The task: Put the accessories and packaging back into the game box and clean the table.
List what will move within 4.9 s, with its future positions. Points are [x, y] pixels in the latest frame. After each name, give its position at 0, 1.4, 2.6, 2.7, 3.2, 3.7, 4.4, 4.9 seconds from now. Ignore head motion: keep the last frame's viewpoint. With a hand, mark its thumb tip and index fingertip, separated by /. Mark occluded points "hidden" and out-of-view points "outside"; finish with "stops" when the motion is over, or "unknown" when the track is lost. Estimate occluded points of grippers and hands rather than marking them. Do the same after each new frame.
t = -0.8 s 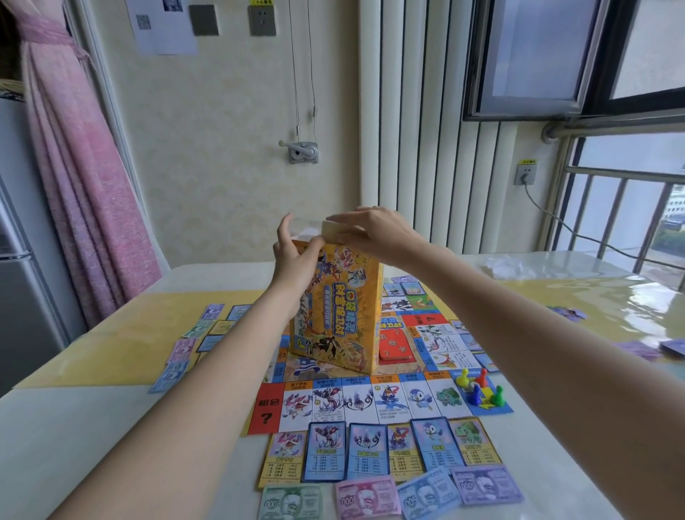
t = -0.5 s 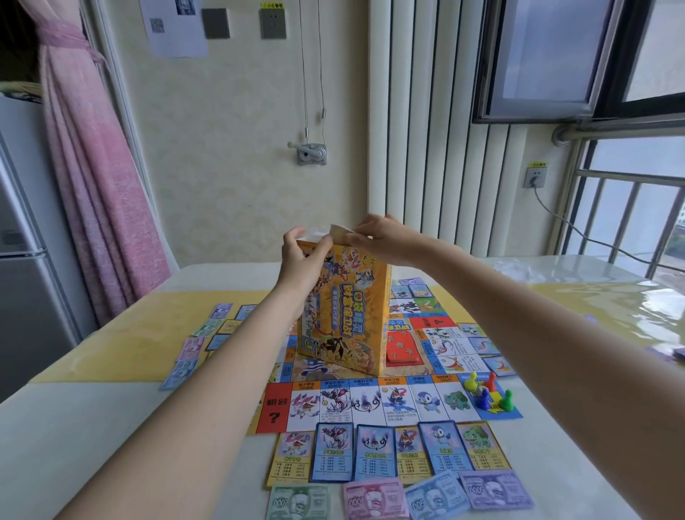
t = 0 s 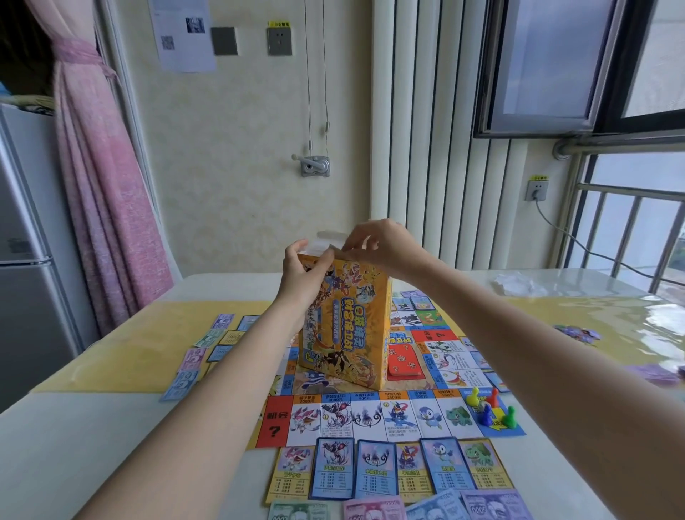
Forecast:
yellow game box: [345, 319] [344, 319] [343, 322] [344, 322] [345, 320] [402, 218] [601, 254] [604, 298]
left hand: [329, 244]/[306, 236] [311, 247]/[304, 245] [321, 250]/[311, 245] [317, 249]/[310, 245] [325, 256]/[317, 251] [356, 231]/[345, 208] [493, 286]/[490, 272] [472, 310]/[478, 315]
right hand: [344, 250]/[345, 247] [363, 246]/[342, 234] [367, 255]/[352, 254] [369, 255]/[353, 255] [359, 271]/[353, 255] [466, 192]/[470, 199] [604, 262]/[617, 276] [507, 286]/[502, 287]

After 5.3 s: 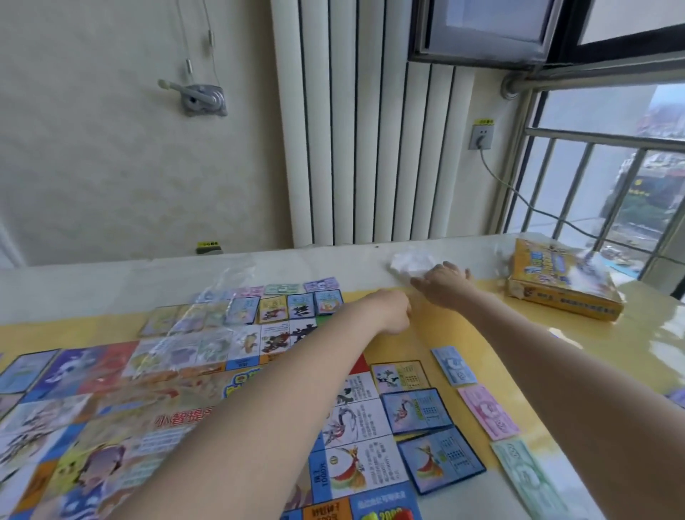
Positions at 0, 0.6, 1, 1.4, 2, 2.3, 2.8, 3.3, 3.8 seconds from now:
clear plastic wrapper: [190, 322] [190, 322] [185, 311] [171, 210] [368, 207] [349, 230] [226, 244] hidden hidden
small whitish plastic bag: [413, 264] [336, 304] [242, 357] [251, 264] [397, 333] [360, 318] [236, 324] hidden hidden
left hand: [391, 313]/[405, 310] [204, 307]/[196, 287] [56, 319]/[28, 307] outside [398, 284]/[378, 221] [347, 248]/[338, 240] [213, 158]/[181, 165] unknown
right hand: [418, 273]/[431, 275] [281, 262]/[296, 275] [186, 322]/[209, 309] [233, 201]/[199, 197] [391, 274]/[365, 263] [370, 281]/[348, 249] [216, 266]/[201, 241] unknown

